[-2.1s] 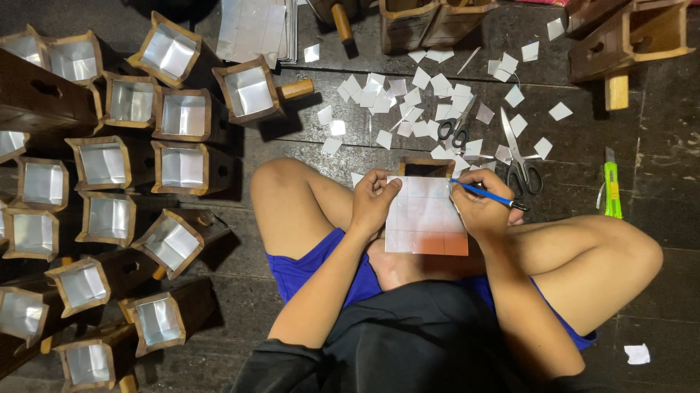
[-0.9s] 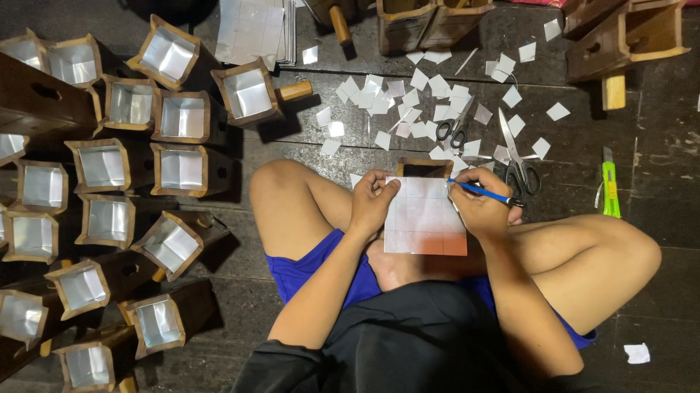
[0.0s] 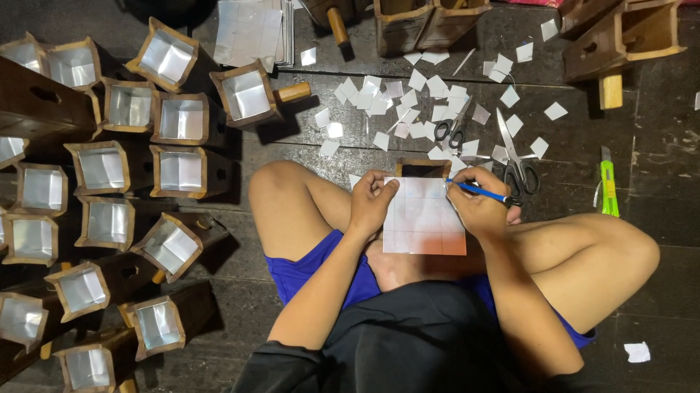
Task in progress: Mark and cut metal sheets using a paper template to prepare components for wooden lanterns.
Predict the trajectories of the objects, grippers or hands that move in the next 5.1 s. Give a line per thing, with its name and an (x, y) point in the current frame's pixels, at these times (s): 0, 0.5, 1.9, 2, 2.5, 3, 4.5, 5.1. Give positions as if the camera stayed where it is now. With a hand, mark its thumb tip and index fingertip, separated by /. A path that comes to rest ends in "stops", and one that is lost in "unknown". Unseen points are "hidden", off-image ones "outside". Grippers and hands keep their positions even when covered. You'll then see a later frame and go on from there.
square metal sheet with grid lines: (423, 216) (423, 216) (423, 215) (423, 217) (422, 216) (422, 216) (424, 218) (434, 166)
blue pen: (481, 191) (486, 194) (445, 188) (439, 185) (437, 184) (437, 184) (477, 184) (502, 196)
right hand: (452, 186)/(456, 181) (455, 185)/(459, 180) (416, 179)/(418, 178) (412, 180)/(414, 179) (408, 181)/(412, 180) (406, 182)/(411, 182) (443, 170)/(441, 168) (460, 186)/(463, 194)

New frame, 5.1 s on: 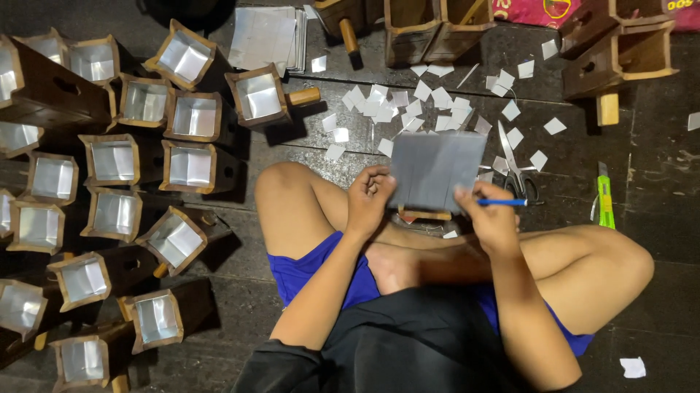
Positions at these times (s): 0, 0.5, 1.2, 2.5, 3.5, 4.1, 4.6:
blue pen: (501, 202) (491, 196) (494, 194) (486, 222) (479, 228) (484, 221) (483, 221)
left hand: (391, 178)/(388, 170) (398, 190)/(394, 182) stops
right hand: (460, 192)/(463, 199) (454, 192)/(457, 185) (455, 191)/(459, 186) (456, 205)/(462, 208) stops

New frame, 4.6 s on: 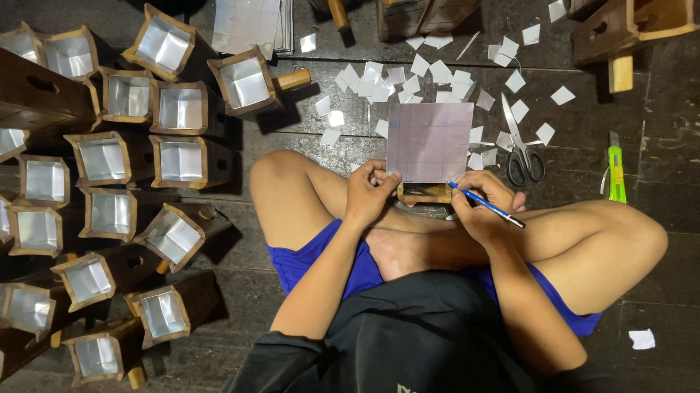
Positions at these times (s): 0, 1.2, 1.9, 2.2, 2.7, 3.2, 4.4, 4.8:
blue pen: (486, 204) (485, 204) (487, 202) (487, 202) (489, 201) (484, 202) (439, 201) (438, 200)
right hand: (453, 187)/(460, 191) (456, 187)/(461, 190) (456, 188)/(459, 190) (457, 187)/(460, 190) (459, 186)/(462, 188) (454, 181)/(457, 185) (412, 191)/(414, 193) (411, 189)/(413, 190)

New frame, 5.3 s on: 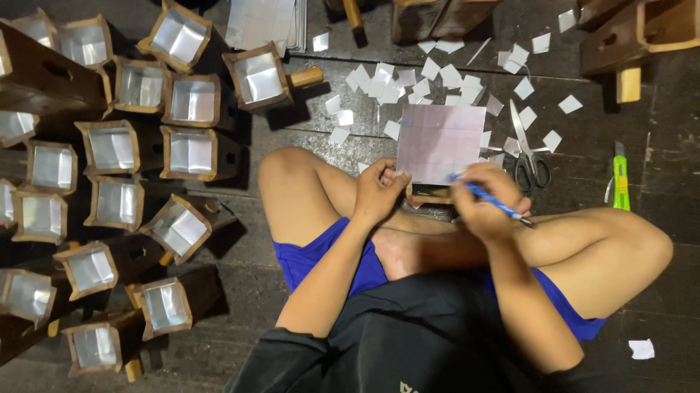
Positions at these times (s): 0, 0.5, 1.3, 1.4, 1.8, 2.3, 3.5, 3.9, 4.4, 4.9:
square metal sheet with grid lines: (440, 145) (441, 140) (425, 72) (439, 27) (503, 13) outside (535, 60) (537, 65) stops
blue pen: (492, 201) (500, 170) stops
smaller black-handled scissors: hidden hidden (487, 103) (487, 103) (497, 112) (509, 122) (545, 142) (557, 140) (554, 140) (554, 150)
left hand: (406, 175)/(403, 167) (405, 171)/(402, 162) (414, 113)/(409, 105) (427, 88)/(422, 85) (483, 61)/(487, 65) (486, 61)/(486, 64) (519, 110)/(512, 137) (520, 114)/(515, 142) (519, 114)/(508, 153) (525, 113)/(520, 142)
right hand: (456, 180)/(461, 181) (487, 191)/(512, 158) (526, 135)/(529, 129) (505, 151)/(505, 147) (489, 116)/(506, 110) (504, 130)/(518, 132) (536, 177)/(516, 174) (552, 174)/(522, 176) (551, 176)/(516, 177) (547, 183)/(523, 184)

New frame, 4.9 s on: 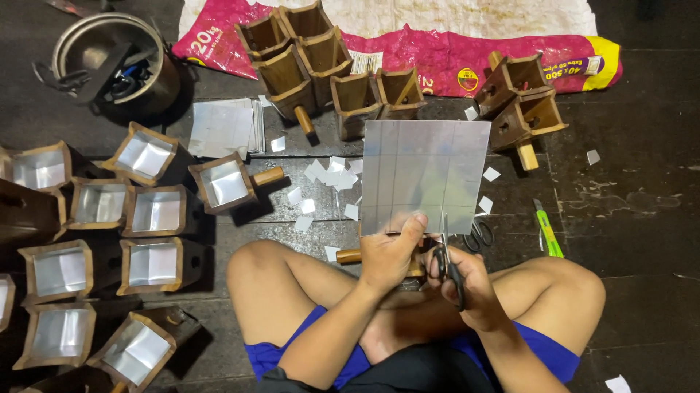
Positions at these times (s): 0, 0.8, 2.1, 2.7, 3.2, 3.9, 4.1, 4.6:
square metal sheet with grid lines: (423, 178) (422, 179) (415, 177) (401, 157) (424, 157) (437, 163) stops
smaller black-handled scissors: (444, 255) (445, 254) (437, 258) (430, 269) (423, 260) (430, 252) stops
left hand: (422, 215)/(425, 240) (420, 218)/(428, 238) (430, 221)/(429, 233) (386, 193)/(366, 166) (403, 198)/(407, 198) (416, 206)/(417, 203) stops
right hand: (449, 283)/(437, 278) (446, 278)/(440, 286) (444, 279)/(429, 288) (438, 290)/(433, 301) (430, 282)/(426, 292) (431, 272)/(426, 283) (429, 270)/(428, 284) (425, 273)/(437, 289)

